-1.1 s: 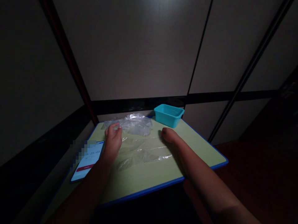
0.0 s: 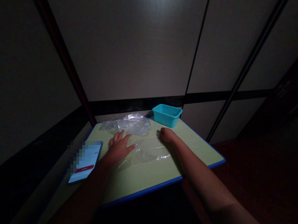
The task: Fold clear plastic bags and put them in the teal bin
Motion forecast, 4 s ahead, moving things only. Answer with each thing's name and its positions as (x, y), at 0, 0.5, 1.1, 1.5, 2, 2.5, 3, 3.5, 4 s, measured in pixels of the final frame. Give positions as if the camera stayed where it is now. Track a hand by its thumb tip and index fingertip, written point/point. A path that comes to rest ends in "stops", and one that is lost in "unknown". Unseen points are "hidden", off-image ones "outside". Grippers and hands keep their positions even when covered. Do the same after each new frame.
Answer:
left hand: (135, 146)/(132, 137) (137, 152)/(134, 142) (138, 156)/(133, 137) (137, 151)/(133, 135) (134, 140)/(132, 134) (139, 152)/(138, 142) (139, 157)/(136, 141) (139, 157)/(135, 142) (139, 158)/(134, 140)

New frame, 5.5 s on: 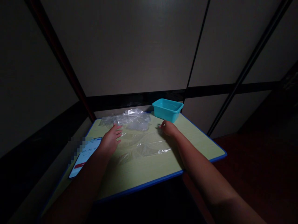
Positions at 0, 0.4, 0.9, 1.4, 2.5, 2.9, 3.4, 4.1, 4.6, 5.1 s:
clear plastic bag: (143, 145) (142, 145) (143, 144) (144, 144) (144, 142) stops
left hand: (115, 123)/(123, 126) (114, 125)/(122, 127) (121, 126)/(123, 127) (137, 154)/(133, 135) (145, 167)/(152, 160) (144, 165)/(152, 155) (144, 165)/(152, 153) (144, 149)/(149, 139) (147, 148)/(153, 140) (137, 144)/(138, 144)
right hand: (159, 127)/(162, 128) (158, 129)/(161, 129) (160, 127)/(160, 129) (163, 130)/(161, 130) (160, 123)/(162, 121) (160, 123)/(161, 121) (149, 131)/(152, 134) (154, 149)/(153, 148) (155, 147)/(154, 146) (155, 143)/(154, 144)

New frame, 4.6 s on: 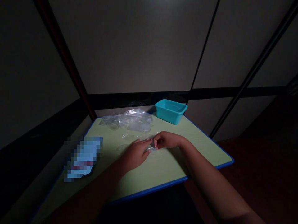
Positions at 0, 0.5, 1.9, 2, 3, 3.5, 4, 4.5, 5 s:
left hand: (149, 151)/(155, 142) (138, 146)/(140, 146) (134, 143)/(134, 145) (134, 142)/(134, 144) (134, 138)/(131, 141) (134, 137)/(131, 140) (134, 141)/(133, 142) (136, 147)/(133, 149) (134, 144)/(133, 145)
right hand: (157, 150)/(156, 149) (158, 145)/(156, 146) (159, 153)/(155, 146) (160, 147)/(157, 145) (165, 133)/(165, 134) (164, 134)/(164, 134) (152, 143)/(151, 134) (152, 150)/(149, 146) (156, 146)/(154, 145)

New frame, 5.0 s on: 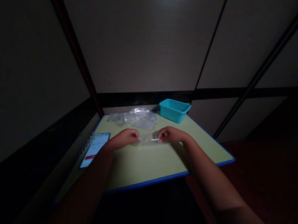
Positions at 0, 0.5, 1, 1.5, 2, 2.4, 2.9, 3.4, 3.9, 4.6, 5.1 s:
left hand: (140, 139)/(138, 141) (139, 133)/(136, 134) (139, 134)/(137, 135) (138, 134)/(136, 135) (138, 133)/(135, 135) (137, 133)/(136, 135) (136, 132)/(136, 134) (137, 132)/(136, 134) (137, 132)/(136, 134) (170, 155)/(165, 137) (164, 148)/(158, 136)
right hand: (159, 142)/(158, 141) (165, 128)/(168, 131) (163, 135)/(164, 133) (166, 133)/(163, 129) (167, 130)/(164, 130) (166, 131)/(164, 129) (166, 129)/(164, 128) (165, 129)/(163, 126) (156, 130)/(156, 121) (157, 136)/(155, 125) (157, 132)/(155, 125)

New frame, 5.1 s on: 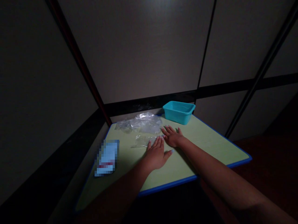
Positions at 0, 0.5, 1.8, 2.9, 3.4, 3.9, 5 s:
clear plastic bag: (152, 141) (156, 141) (158, 140) stops
left hand: (172, 151)/(165, 139) (160, 147)/(152, 137) (158, 147)/(156, 135) (154, 144)/(150, 133) (155, 143)/(156, 136) (155, 144)/(155, 136) (156, 146)/(154, 136)

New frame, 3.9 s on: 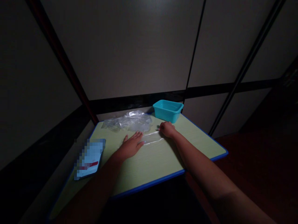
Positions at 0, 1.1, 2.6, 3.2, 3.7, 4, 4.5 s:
left hand: (143, 142)/(144, 134) (144, 145)/(143, 135) (136, 136)/(135, 138) (137, 138)/(135, 140) (135, 136)/(135, 137) (136, 136)/(136, 136) (140, 138)/(137, 139)

